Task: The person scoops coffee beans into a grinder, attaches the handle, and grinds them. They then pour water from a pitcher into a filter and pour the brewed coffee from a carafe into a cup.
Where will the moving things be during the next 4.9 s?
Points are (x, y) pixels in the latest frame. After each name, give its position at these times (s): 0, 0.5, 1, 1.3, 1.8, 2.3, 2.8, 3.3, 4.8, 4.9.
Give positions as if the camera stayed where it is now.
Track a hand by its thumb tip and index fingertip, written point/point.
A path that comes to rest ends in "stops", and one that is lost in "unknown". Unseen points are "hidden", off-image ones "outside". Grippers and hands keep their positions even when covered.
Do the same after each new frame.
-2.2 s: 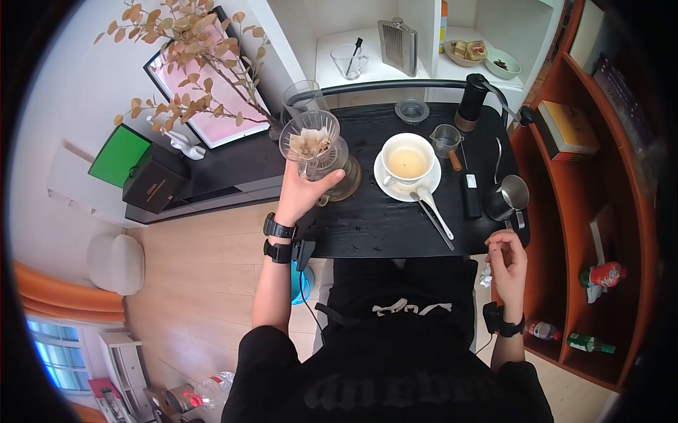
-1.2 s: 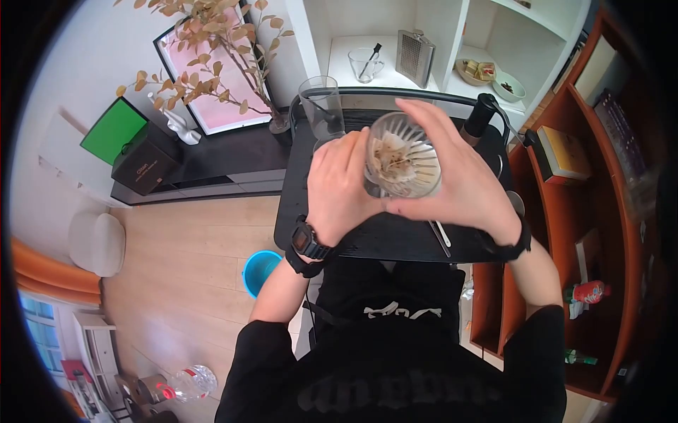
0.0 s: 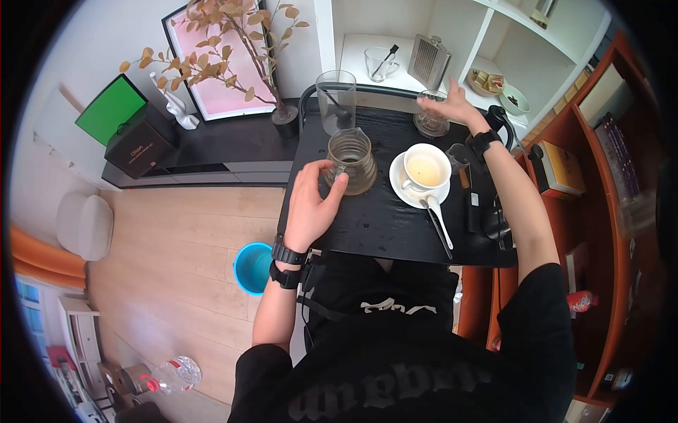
ribbed glass carafe: (352, 162) (351, 163) (342, 162) (349, 178) (350, 186) (352, 189) (359, 189) (371, 192) (368, 197) (370, 198)
left hand: (342, 178)/(331, 165) (335, 168)/(337, 185) (329, 164)/(317, 187) (315, 162)/(305, 192) (317, 175)/(315, 200) (328, 190)/(321, 208) (339, 194)/(329, 216) (356, 204)/(340, 221) (334, 195)/(329, 217) (339, 197)/(336, 219)
right hand: (420, 104)/(451, 79) (495, 226)/(489, 194) (488, 261)/(481, 249) (482, 259)/(474, 249) (501, 250)/(501, 220) (485, 249)/(495, 229) (484, 248)/(488, 232) (484, 249)/(487, 233) (483, 248)/(481, 239) (482, 248)/(479, 241)

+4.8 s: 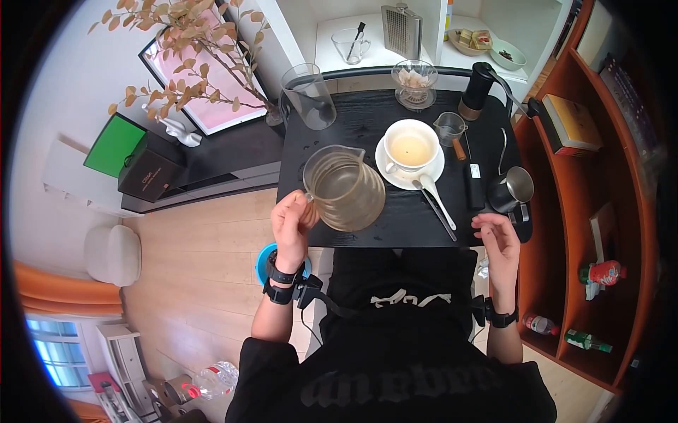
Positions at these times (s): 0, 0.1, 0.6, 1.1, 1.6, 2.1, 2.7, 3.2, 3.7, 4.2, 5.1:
ribbed glass carafe: (344, 189) (347, 189) (339, 191) (339, 197) (342, 192) (356, 131) (369, 132) (367, 134) (369, 138) (346, 138) (332, 148)
left hand: (300, 196)/(301, 218) (305, 197)/(308, 219) (290, 189)/(292, 221) (289, 192)/(288, 224) (292, 179)/(291, 213) (345, 99)/(326, 124) (384, 99)/(359, 108) (388, 106)/(363, 113) (397, 112)/(374, 116) (327, 108)/(320, 135) (280, 157)/(280, 161)
right hand: (483, 228)/(480, 218) (482, 228)/(479, 220) (483, 228)/(479, 221) (481, 229)/(477, 224) (480, 230)/(476, 225) (493, 242)/(490, 235) (498, 242)/(496, 237) (497, 243)/(495, 238) (498, 245)/(494, 240) (494, 245)/(490, 241) (539, 227)/(541, 221)

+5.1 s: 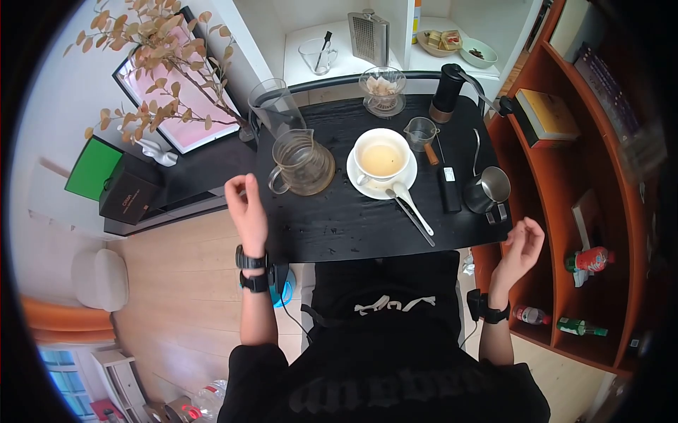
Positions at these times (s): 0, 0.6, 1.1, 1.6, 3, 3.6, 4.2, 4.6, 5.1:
steel gooseneck kettle: (487, 189) (502, 188) (490, 195) (477, 200) (494, 174) (485, 173) stops
left hand: (251, 178)/(252, 181) (278, 223)/(274, 221) (291, 230)/(289, 232) (298, 233)/(296, 237) (302, 260)/(299, 267) (297, 265)/(294, 271) (294, 276)/(291, 280) (358, 211)/(345, 196) (365, 184)/(357, 185)
right hand: (518, 226)/(520, 219) (518, 213)/(512, 230) (506, 219)/(503, 236) (502, 217)/(500, 238) (516, 185)/(507, 203) (468, 197)/(472, 187) (430, 139)/(429, 149) (423, 158)/(424, 155) (432, 149)/(430, 155)

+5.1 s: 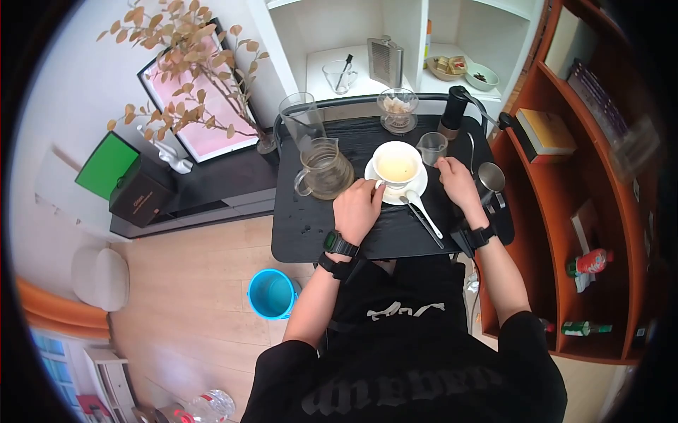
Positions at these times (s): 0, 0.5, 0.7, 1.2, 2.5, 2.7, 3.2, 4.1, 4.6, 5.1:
left hand: (383, 187)/(375, 189) (381, 193)/(374, 187) (381, 191)/(372, 191) (379, 189)/(371, 196) (360, 239)/(360, 231) (357, 244)/(356, 236) (366, 249)/(365, 243) (337, 265)/(334, 256) (345, 260)/(345, 243) (374, 222)/(360, 197)
right hand: (440, 160)/(439, 166) (437, 167)/(446, 169) (446, 181)/(449, 180) (431, 217)/(438, 217) (475, 308)/(476, 306) (464, 350)/(467, 342) (451, 365)/(454, 359) (468, 347)/(469, 346) (473, 330)/(472, 334) (484, 297)/(482, 299)

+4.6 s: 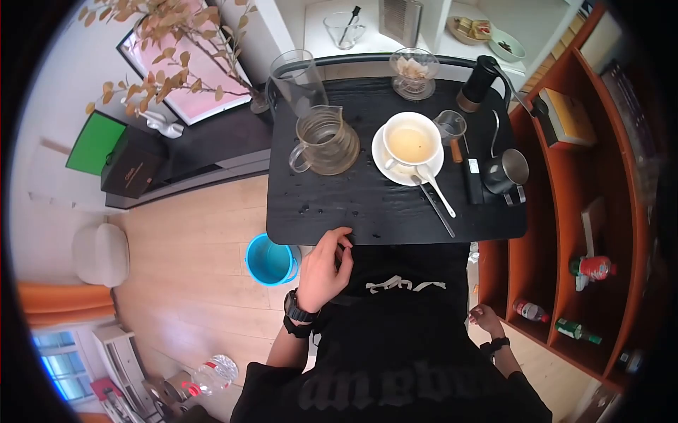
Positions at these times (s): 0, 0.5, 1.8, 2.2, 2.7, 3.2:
left hand: (348, 251)/(349, 233) (383, 215)/(369, 186) (421, 170)/(404, 111) stops
right hand: (472, 311)/(471, 314) (488, 284)/(485, 286) (496, 243)/(491, 240) (495, 255)/(489, 254) stops

